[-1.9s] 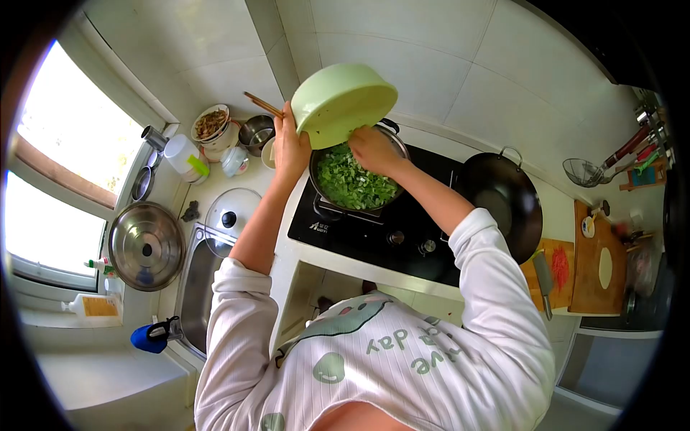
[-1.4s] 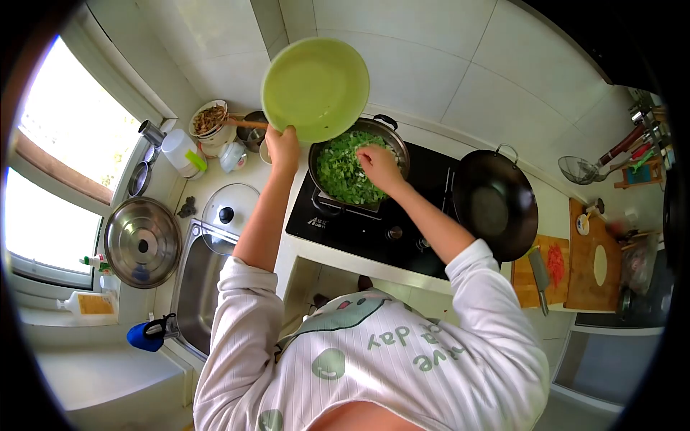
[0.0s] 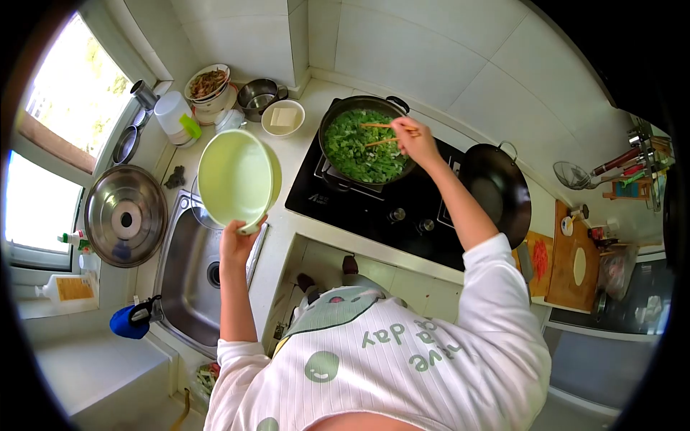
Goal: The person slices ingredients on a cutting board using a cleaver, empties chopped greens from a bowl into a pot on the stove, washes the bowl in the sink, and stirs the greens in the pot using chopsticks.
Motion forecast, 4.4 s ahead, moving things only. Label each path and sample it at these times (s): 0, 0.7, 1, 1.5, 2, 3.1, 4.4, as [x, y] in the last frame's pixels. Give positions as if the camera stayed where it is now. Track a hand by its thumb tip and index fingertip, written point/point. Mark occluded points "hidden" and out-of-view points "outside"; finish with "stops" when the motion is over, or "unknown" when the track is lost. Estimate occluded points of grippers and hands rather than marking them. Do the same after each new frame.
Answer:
light green plastic bowl: [238, 179] [232, 209] [226, 209] [236, 196] [260, 175] [262, 175] [259, 185]
pair of wooden chopsticks: [386, 133] [414, 133] [409, 132] [381, 154] [401, 134] [390, 141] [411, 150]
left hand: [244, 221]/[246, 209] [233, 246]/[237, 240] [227, 247]/[232, 240] [233, 233]/[239, 229] [253, 213]/[258, 210] [250, 211]/[255, 208] [249, 221]/[254, 220]
right hand: [397, 127]/[392, 128] [423, 119]/[419, 121] [419, 121]/[415, 123] [398, 140]/[395, 141] [411, 120]/[408, 125] [401, 136]/[397, 136] [424, 137]/[421, 143]

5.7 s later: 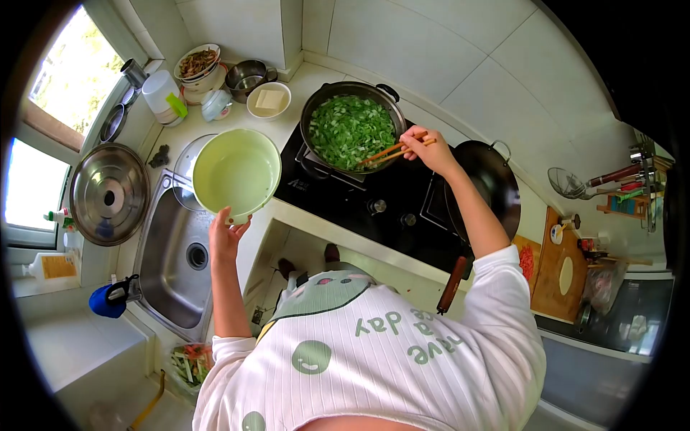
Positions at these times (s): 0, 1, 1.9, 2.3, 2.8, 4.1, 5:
light green plastic bowl: [236, 172] [167, 236] [148, 284] [157, 287] [145, 260] [139, 238] [148, 248]
pair of wooden chopsticks: [395, 152] [173, 198] [174, 257] [158, 258] [148, 239] [198, 227] [173, 215]
left hand: [226, 208]/[233, 205] [173, 272]/[179, 267] [121, 273]/[111, 268] [120, 266]/[115, 270] [149, 285]/[154, 276] [134, 274]/[135, 265] [144, 277]/[148, 268]
right hand: [404, 137]/[402, 141] [168, 201]/[171, 192] [154, 260]/[160, 260] [158, 262]/[162, 258] [146, 241]/[144, 235] [164, 221]/[166, 217] [158, 242]/[145, 231]

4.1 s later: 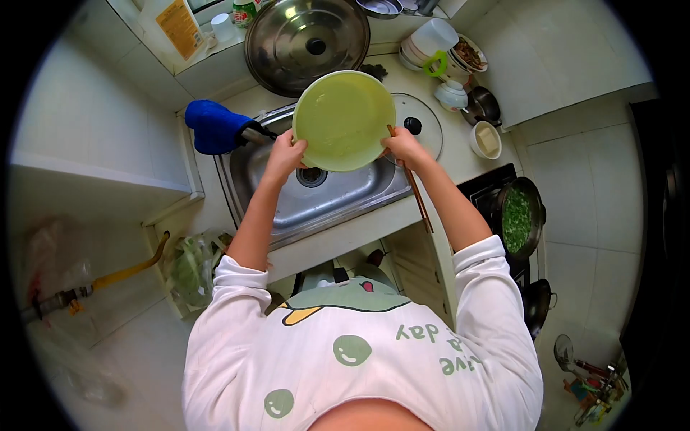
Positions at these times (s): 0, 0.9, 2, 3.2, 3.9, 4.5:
light green plastic bowl: [344, 121] [357, 144] [349, 103] [292, 175] [297, 156] [304, 150]
pair of wooden chopsticks: [412, 181] [420, 155] [446, 153] [334, 160] [417, 160] [534, 245]
left hand: [304, 142]/[308, 135] [318, 159]/[325, 155] [302, 124]/[281, 98] [258, 133]/[252, 126] [272, 180]/[276, 172] [284, 176]/[284, 166]
right hand: [383, 139]/[383, 137] [372, 151]/[364, 126] [405, 125]/[406, 122] [333, 166]/[333, 173] [421, 142]/[417, 141] [549, 251]/[545, 249]

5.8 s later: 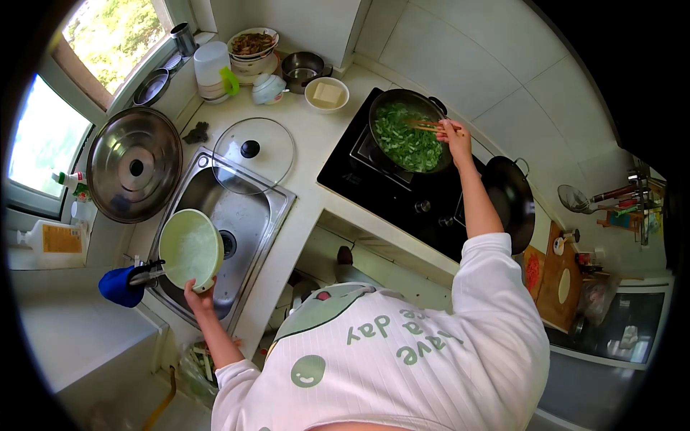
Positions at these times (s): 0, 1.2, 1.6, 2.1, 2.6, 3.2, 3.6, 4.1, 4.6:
light green plastic bowl: [191, 250] [191, 246] [191, 246] [193, 244] [191, 242] [195, 249] [201, 264] [207, 269] [210, 271]
pair of wooden chopsticks: [431, 127] [469, 130] [453, 151] [441, 141] [448, 132] [222, 199] [184, 210] [161, 235] [135, 245]
left hand: [194, 279]/[191, 268] [195, 276]/[192, 264] [196, 276]/[193, 264] [197, 274]/[194, 263] [196, 273]/[194, 261] [198, 281]/[198, 272] [202, 295]/[201, 286] [205, 300]/[204, 290] [208, 301]/[207, 291]
right hand: [447, 120]/[441, 123] [484, 124]/[480, 128] [466, 141]/[462, 146] [458, 131]/[454, 133] [473, 122]/[468, 124] [187, 187]/[197, 187] [171, 226]/[170, 224] [163, 245]/[157, 244] [117, 274]/[112, 274]

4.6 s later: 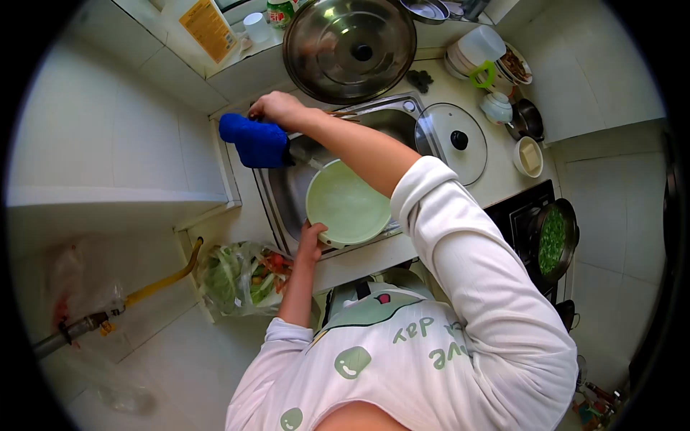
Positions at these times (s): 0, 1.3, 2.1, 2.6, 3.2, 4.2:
light green plastic bowl: [348, 203] [356, 198] [350, 197] [358, 201] [455, 210] [481, 182]
pair of wooden chopsticks: [313, 116] [296, 104] hidden hidden [572, 245] [595, 289]
left hand: [324, 227]/[324, 215] [331, 224]/[331, 210] [326, 227]/[324, 214] [328, 230]/[329, 218] [420, 227]/[423, 218] [452, 196]/[449, 190]
right hand: [260, 123]/[251, 117] [266, 114]/[244, 116] [290, 118]/[283, 115] [292, 85]/[291, 80] [596, 263]/[580, 266] [608, 305]/[597, 310]

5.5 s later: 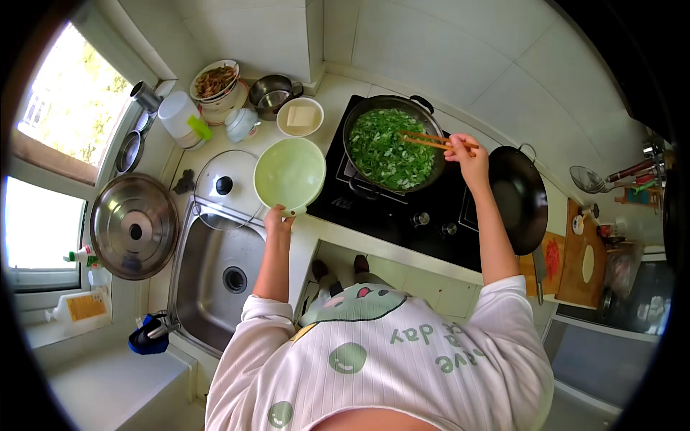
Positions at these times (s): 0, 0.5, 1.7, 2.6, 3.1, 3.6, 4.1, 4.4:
pair of wooden chopsticks: [436, 142] [425, 147] [428, 158] [418, 153] [459, 150] [433, 175] [458, 152] [425, 157]
left hand: [283, 206]/[280, 204] [271, 205]/[269, 204] [326, 204]/[325, 197] [356, 201]/[352, 193] stops
right hand: [454, 139]/[450, 137] [441, 140]/[435, 140] [438, 154]/[436, 154] [437, 142]/[432, 146] [469, 144]/[466, 143] [444, 168]/[439, 167] [468, 147]/[464, 147] [438, 151]/[433, 150]

